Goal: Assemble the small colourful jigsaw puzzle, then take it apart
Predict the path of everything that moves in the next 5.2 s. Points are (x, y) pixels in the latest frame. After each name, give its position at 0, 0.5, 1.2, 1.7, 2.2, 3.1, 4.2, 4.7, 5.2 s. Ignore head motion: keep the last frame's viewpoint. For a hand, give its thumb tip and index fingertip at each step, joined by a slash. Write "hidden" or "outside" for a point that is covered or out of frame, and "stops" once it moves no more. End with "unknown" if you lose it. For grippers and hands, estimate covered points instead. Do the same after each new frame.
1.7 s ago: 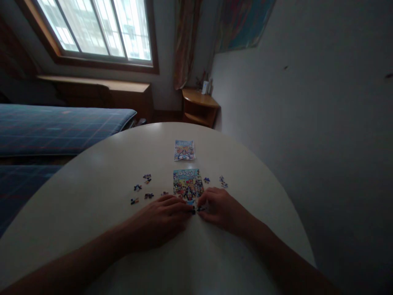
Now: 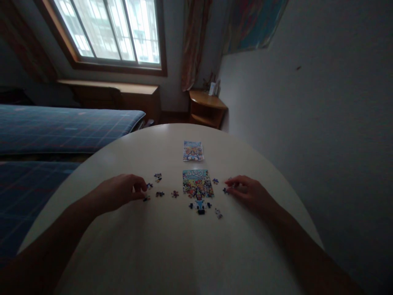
dark blue and tan jigsaw piece: (146, 198) (148, 199) (167, 198) (191, 210) (193, 212) (194, 211) (194, 215) stops
left hand: (145, 195)/(144, 194) (147, 200)/(146, 198) (166, 197)/(167, 201) (186, 210)/(190, 213) (186, 208)/(191, 210) (188, 209)/(192, 209) (156, 174)/(156, 174) (158, 181)/(158, 180) (161, 186)/(164, 184)
right hand: (228, 189)/(225, 184) (227, 189)/(224, 185) (220, 193)/(216, 190) (199, 218)/(194, 208) (196, 217)/(195, 208) (197, 214)/(198, 209) (209, 209)/(205, 203) (204, 222)/(196, 207) (204, 219)/(195, 216)

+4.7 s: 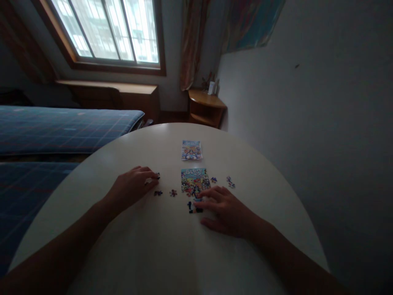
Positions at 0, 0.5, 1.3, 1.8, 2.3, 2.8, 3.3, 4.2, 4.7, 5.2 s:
navy and cream jigsaw piece: hidden hidden hidden hidden (164, 184) (167, 185) (193, 200) (208, 209) (206, 211) (206, 212)
left hand: (157, 180)/(157, 179) (159, 185)/(162, 183) (158, 184)/(158, 183) (158, 184)/(158, 184) (163, 185)/(165, 184) (167, 185)/(166, 184) (194, 202)/(190, 203) (192, 219)/(198, 218) (192, 219)/(198, 218) (188, 216)/(193, 218)
right hand: (203, 220)/(194, 205) (202, 217)/(193, 214) (202, 216)/(195, 207) (202, 216)/(194, 206) (202, 217)/(194, 206) (202, 215)/(194, 205) (196, 211)/(194, 203) (208, 217)/(212, 209) (204, 216)/(208, 212) (206, 216)/(204, 212)

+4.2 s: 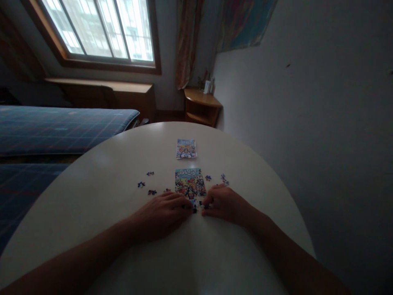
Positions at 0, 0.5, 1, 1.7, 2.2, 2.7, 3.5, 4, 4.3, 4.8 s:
pale lilac jigsaw piece: hidden hidden hidden hidden (211, 208) (211, 208) (216, 196) stops
left hand: (186, 217)/(192, 216) (186, 217)/(192, 216) (181, 215)/(187, 216) (148, 171)/(149, 171) (152, 177)/(154, 176) (149, 189)/(147, 191) (152, 188)/(150, 189) (139, 187)/(140, 183) (144, 187)/(145, 183) (181, 239)/(198, 220)
right hand: (203, 215)/(206, 207) (198, 214)/(202, 210) (200, 214)/(198, 210) (203, 212)/(195, 209) (211, 197)/(204, 191) (213, 213)/(210, 205) (219, 200)/(215, 194) (223, 190)/(218, 184) stops

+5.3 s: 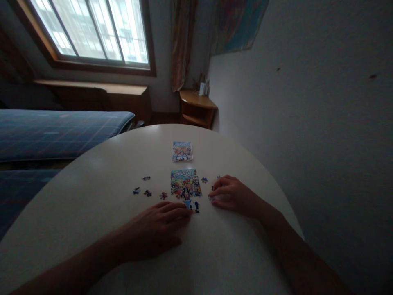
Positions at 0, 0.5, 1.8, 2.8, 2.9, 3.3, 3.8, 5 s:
pale lilac jigsaw piece: (212, 200) (207, 199) (201, 200) (197, 195) (197, 196) (195, 196) (201, 196) (201, 199)
right hand: (214, 203)/(209, 198) (209, 204)/(205, 199) (203, 201)/(199, 203) (200, 194)/(197, 194) (199, 195)/(196, 194) (197, 196)/(194, 195) (203, 197)/(200, 196) (203, 206)/(198, 198)

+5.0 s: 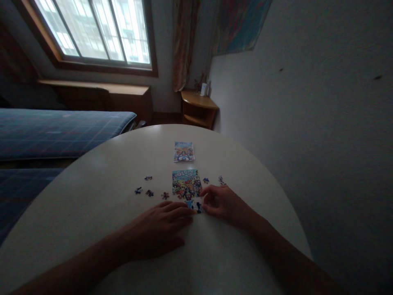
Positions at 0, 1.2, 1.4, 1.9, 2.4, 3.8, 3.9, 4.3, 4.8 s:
right hand: (204, 207)/(200, 199) (204, 197)/(206, 193) (202, 194)/(203, 192) (198, 195)/(198, 191) (198, 196)/(196, 190) (207, 201)/(205, 195) (206, 201)/(204, 197) (205, 200)/(203, 199) (222, 186)/(218, 182)

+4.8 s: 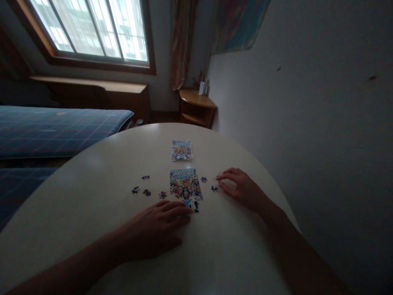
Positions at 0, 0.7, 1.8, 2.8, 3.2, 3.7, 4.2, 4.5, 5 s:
dark blue and white jigsaw piece: (214, 188) (214, 188) (212, 188) (212, 188) (212, 188) (212, 186) (213, 186) (213, 186) (204, 187)
right hand: (220, 185)/(215, 181) (223, 186)/(220, 181) (216, 189)/(213, 185) (214, 192)/(211, 185) (213, 190)/(211, 186) (214, 189)/(210, 185) (212, 190)/(211, 185) (214, 190)/(213, 187) (205, 186)/(202, 187)

